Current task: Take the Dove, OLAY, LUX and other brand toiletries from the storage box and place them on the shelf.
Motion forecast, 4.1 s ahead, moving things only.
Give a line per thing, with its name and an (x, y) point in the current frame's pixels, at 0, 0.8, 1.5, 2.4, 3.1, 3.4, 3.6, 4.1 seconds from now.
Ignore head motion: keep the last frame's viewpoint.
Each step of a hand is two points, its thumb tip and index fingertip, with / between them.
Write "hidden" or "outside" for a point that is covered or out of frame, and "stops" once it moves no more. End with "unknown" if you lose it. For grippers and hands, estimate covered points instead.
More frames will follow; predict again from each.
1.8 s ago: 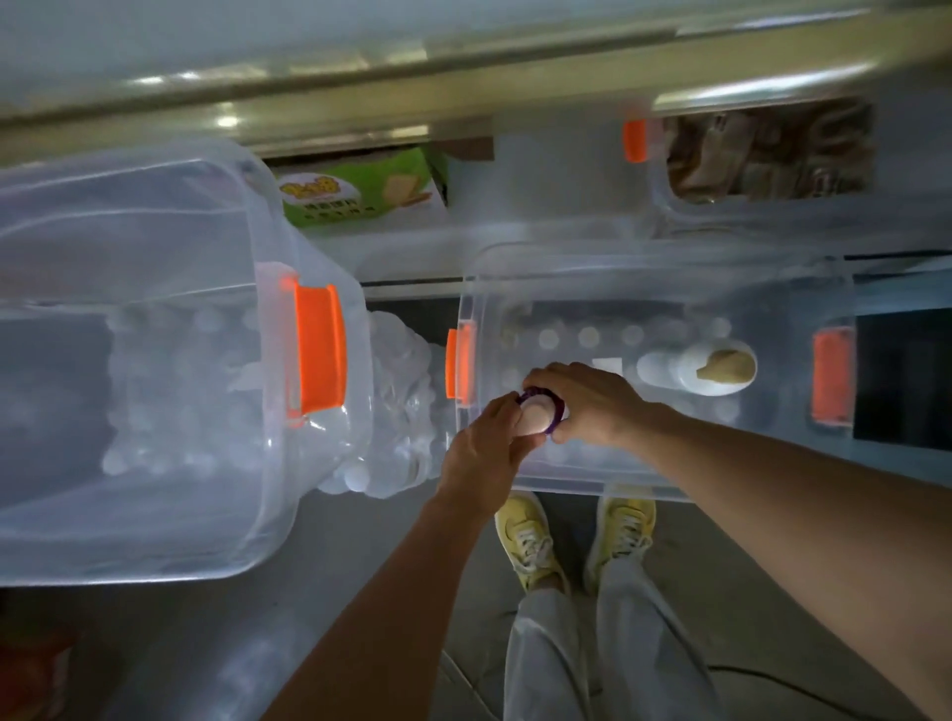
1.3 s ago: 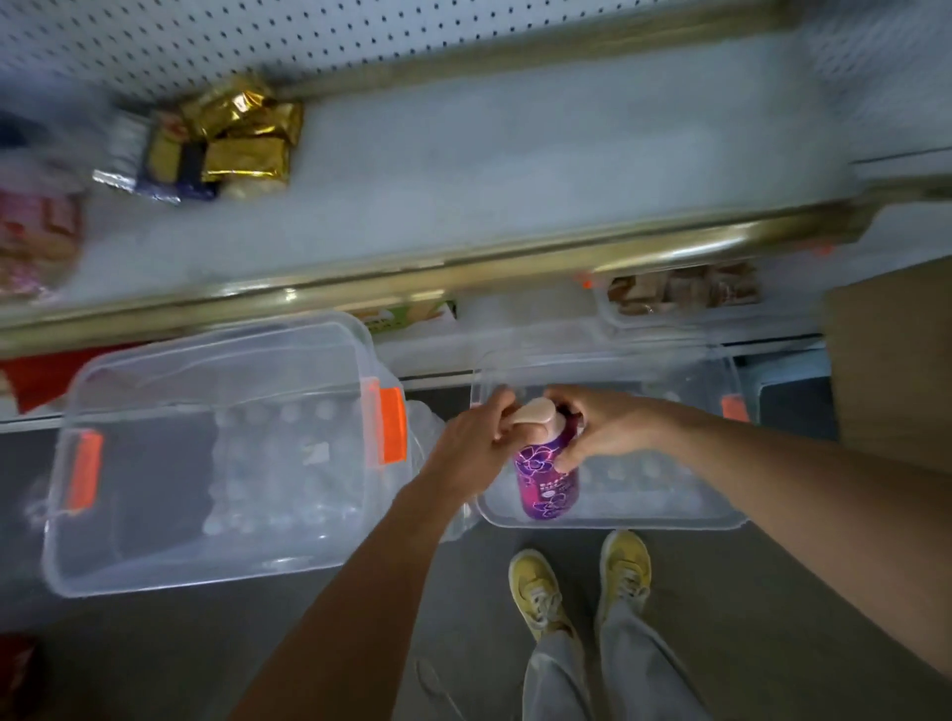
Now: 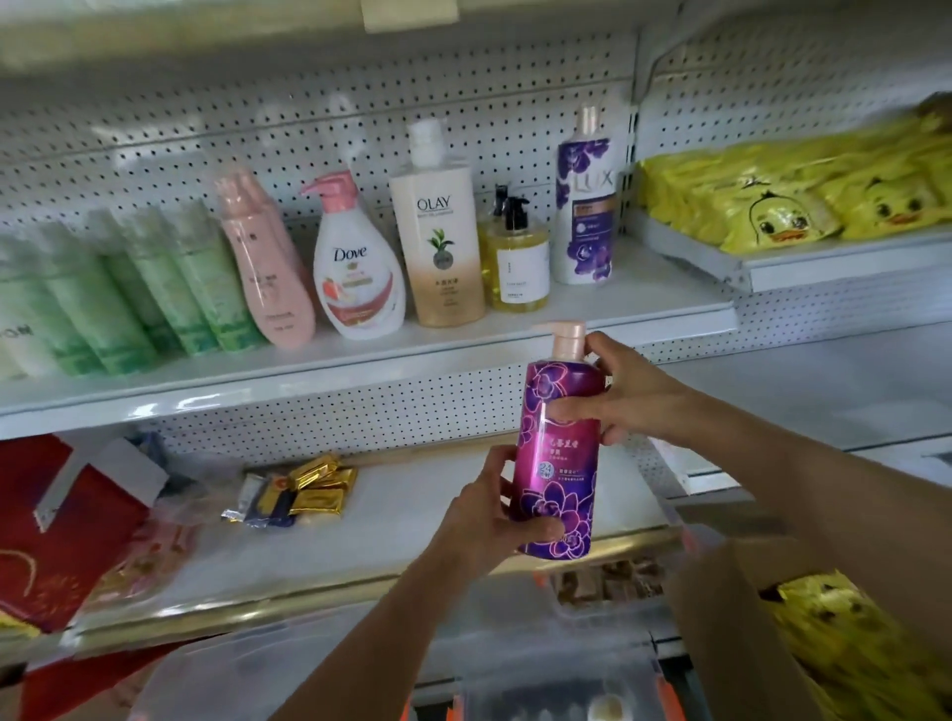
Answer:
purple and pink LUX pump bottle: (558, 453) (617, 241) (590, 239) (600, 252) stops
left hand: (568, 528)/(530, 457) (641, 291)/(596, 241) (616, 279)/(578, 241) (604, 294)/(592, 281) (555, 572)/(550, 567) (563, 668)/(556, 661) (575, 717)/(568, 710) outside/(580, 707)
right hand: (552, 412)/(564, 369) (630, 200)/(645, 135) (598, 200)/(613, 151) (637, 211)/(637, 183) (598, 535)/(592, 519) (610, 644)/(600, 627) (623, 702)/(606, 670) outside/(599, 691)

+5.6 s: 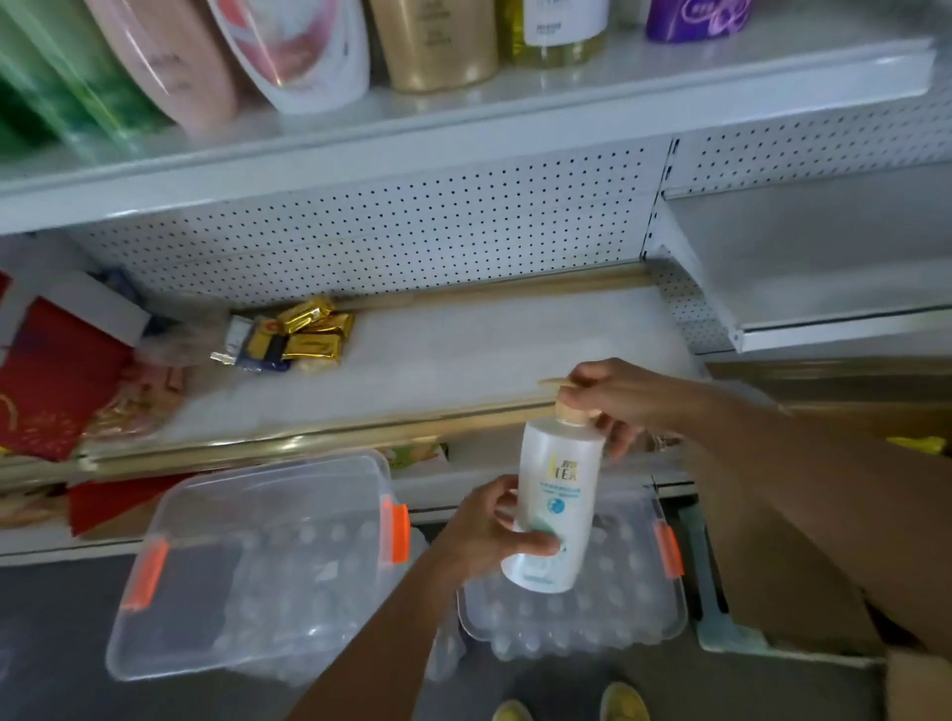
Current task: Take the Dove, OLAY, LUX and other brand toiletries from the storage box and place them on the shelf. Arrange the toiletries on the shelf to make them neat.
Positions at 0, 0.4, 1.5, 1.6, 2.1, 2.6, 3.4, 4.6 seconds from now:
white bottle with gold pump: (555, 498) (558, 435) outside outside outside outside outside hidden
left hand: (563, 548)/(541, 492) (565, 486)/(546, 428) outside outside outside outside (437, 19)/outside outside
right hand: (558, 396)/(561, 402) (551, 294)/(561, 295) outside outside outside outside outside outside

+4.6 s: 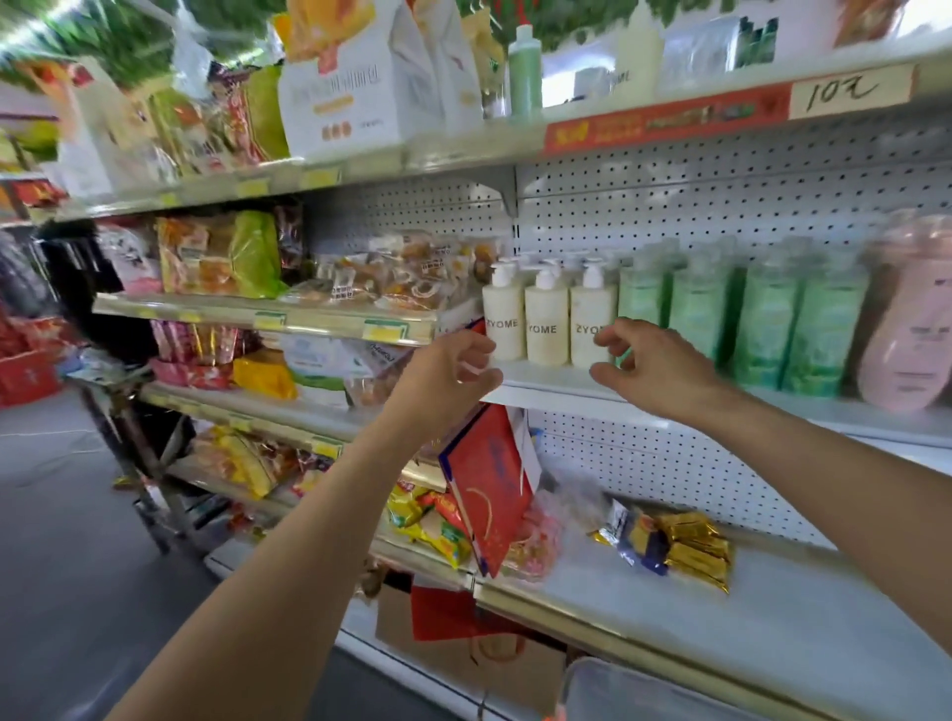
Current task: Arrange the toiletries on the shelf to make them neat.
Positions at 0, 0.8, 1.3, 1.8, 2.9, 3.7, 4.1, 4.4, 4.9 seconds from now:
cream ZYOME pump bottle: (504, 318) (504, 318) (504, 318) (499, 320) (489, 324) stops
left hand: (498, 371)/(494, 345) (482, 257)/(492, 253) (513, 261)/(518, 253) (513, 266)/(522, 264) (505, 266)/(515, 264) (524, 262)/(536, 255) (519, 237)/(530, 230) (493, 278)/(503, 273) (487, 282)/(505, 269)
right hand: (588, 368)/(594, 342) (532, 268)/(529, 252) (514, 252)/(514, 261) (489, 276)/(485, 265) (475, 280)/(488, 272) (516, 261)/(522, 266) (515, 254)/(511, 257) (493, 299)/(507, 285) (532, 275)/(534, 263)

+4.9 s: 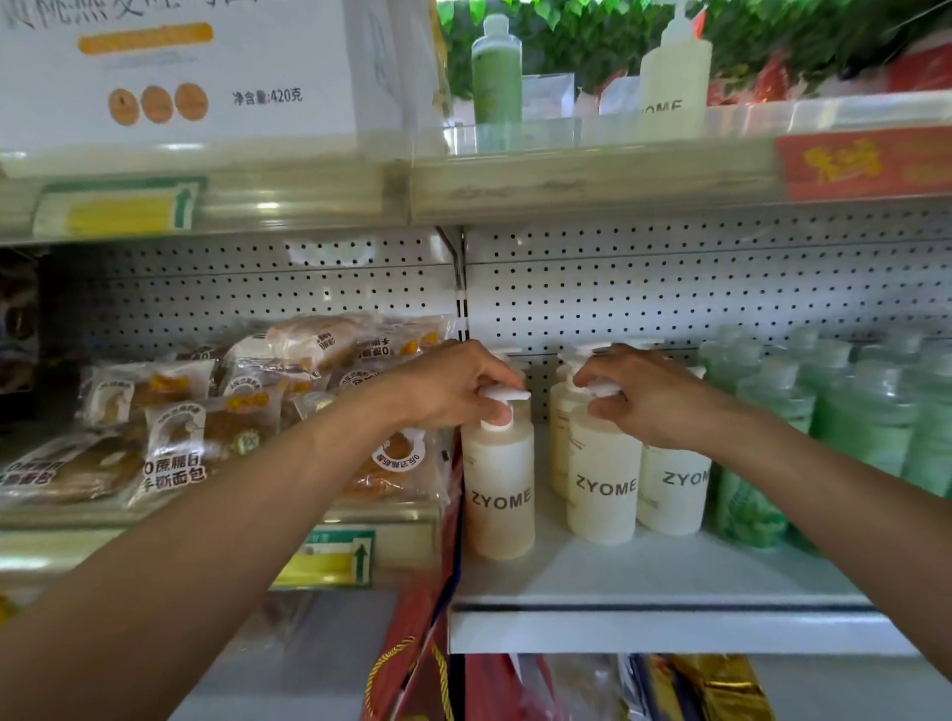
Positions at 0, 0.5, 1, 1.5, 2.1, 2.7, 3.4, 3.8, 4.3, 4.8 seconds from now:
cream ZYOME pump bottle: (604, 473) (574, 484) stops
cream ZYOME pump bottle: (674, 479) (674, 479) (674, 479) (674, 479) (674, 479) (674, 479) (674, 479) (674, 479) (667, 475) (654, 480)
cream ZYOME pump bottle: (562, 431) (562, 431) (562, 431) (574, 387) (568, 367) stops
cream ZYOME pump bottle: hidden hidden hidden hidden hidden (581, 364) (559, 347) stops
left hand: (511, 417)/(527, 386) (514, 413)/(525, 385) (529, 374)/(529, 339) (520, 368)/(524, 368) (520, 369)/(526, 369) (529, 323)/(522, 335) (546, 334)/(536, 325) (601, 435)/(613, 363) (600, 446)/(604, 370) (601, 447)/(603, 375)
right hand: (585, 395)/(570, 371) (558, 404)/(537, 387) (579, 320)/(567, 310) (558, 375)/(562, 360) (543, 339)/(553, 349) (568, 351)/(558, 342) (555, 328)/(546, 310) (644, 381)/(637, 347) (642, 400)/(642, 395) (653, 338)/(646, 327)

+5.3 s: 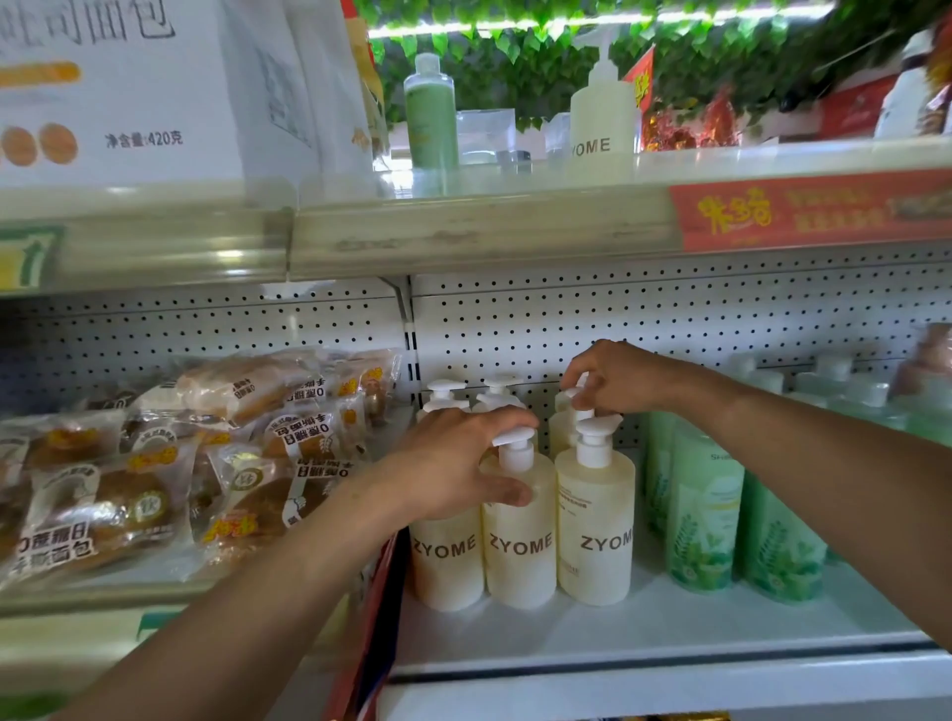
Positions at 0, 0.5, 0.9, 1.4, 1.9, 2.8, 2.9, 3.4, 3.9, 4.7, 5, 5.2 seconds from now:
cream ZYOME pump bottle: (584, 397) (584, 397) (586, 403) (544, 403) hidden hidden hidden hidden hidden (610, 400) stops
green bottle with clear cap: (788, 528) (788, 528) (788, 528) (788, 528) (788, 528) (788, 528) (788, 528) (788, 528) (788, 528) (788, 528) (853, 498) (895, 512)
left hand: (537, 491)/(541, 411) (535, 402)/(534, 376) (516, 379)/(519, 387) (513, 381)/(513, 390) (528, 459)/(528, 406) (530, 459)/(522, 405) (535, 472)/(528, 398) (653, 492)/(643, 401) (712, 465)/(684, 377) (807, 555)/(775, 470) (829, 569)/(785, 477) (851, 495)/(842, 411)
right hand: (571, 400)/(562, 392) (571, 347)/(563, 349) (576, 380)/(560, 371) (543, 385)/(526, 379) (535, 440)/(527, 417) (571, 485)/(577, 396) (601, 506)/(617, 422) (702, 558)/(718, 484) (790, 594)/(752, 563) (843, 536)/(847, 479) (789, 564)/(802, 523) (809, 566)/(837, 537)

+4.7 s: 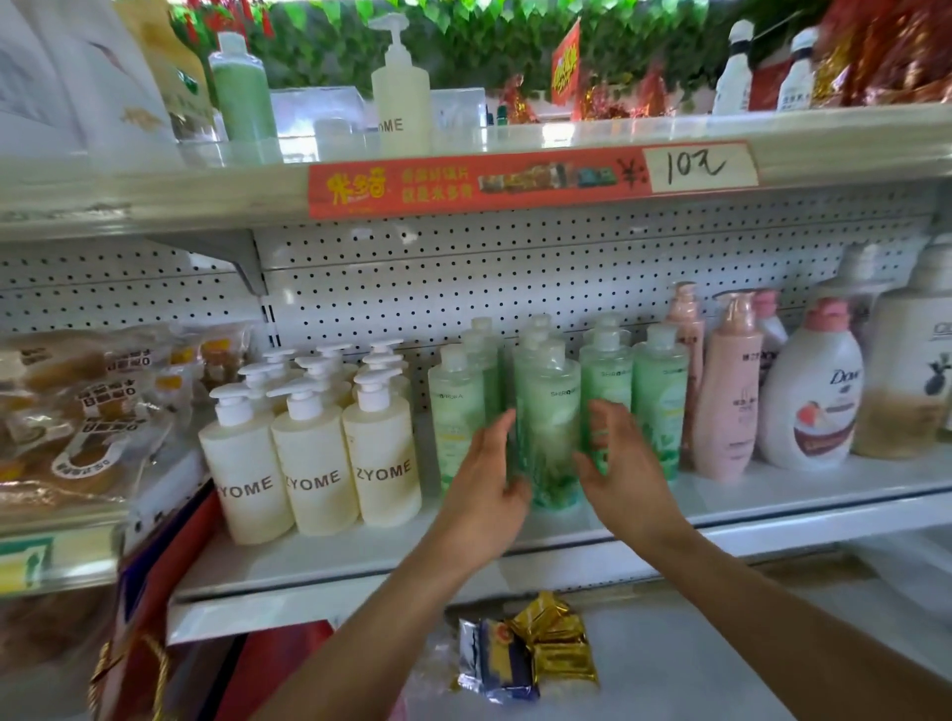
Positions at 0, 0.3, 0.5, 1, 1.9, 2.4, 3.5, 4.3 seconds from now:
green bottle with clear cap: (552, 428) (555, 421) (568, 428) (603, 425) stops
green bottle with clear cap: (457, 416) (457, 416) (457, 416) (457, 416) (458, 425) (459, 426) (471, 423) (486, 419)
green bottle with clear cap: (479, 372) (479, 372) (479, 372) (479, 372) (479, 372) (482, 372) (429, 405) (430, 398)
left hand: (527, 470)/(516, 405) (548, 480)/(532, 411) (549, 418)/(548, 352) (595, 412)/(601, 337) (461, 355)/(466, 343) (482, 348)/(489, 336) (440, 347)/(447, 337) (431, 341)/(441, 329)
right hand: (572, 455)/(580, 410) (539, 483)/(563, 450) (551, 482)/(582, 459) (584, 479)/(615, 456) (441, 461)/(478, 421) (438, 459)/(469, 426) (455, 455)/(484, 423) (469, 449)/(500, 421)

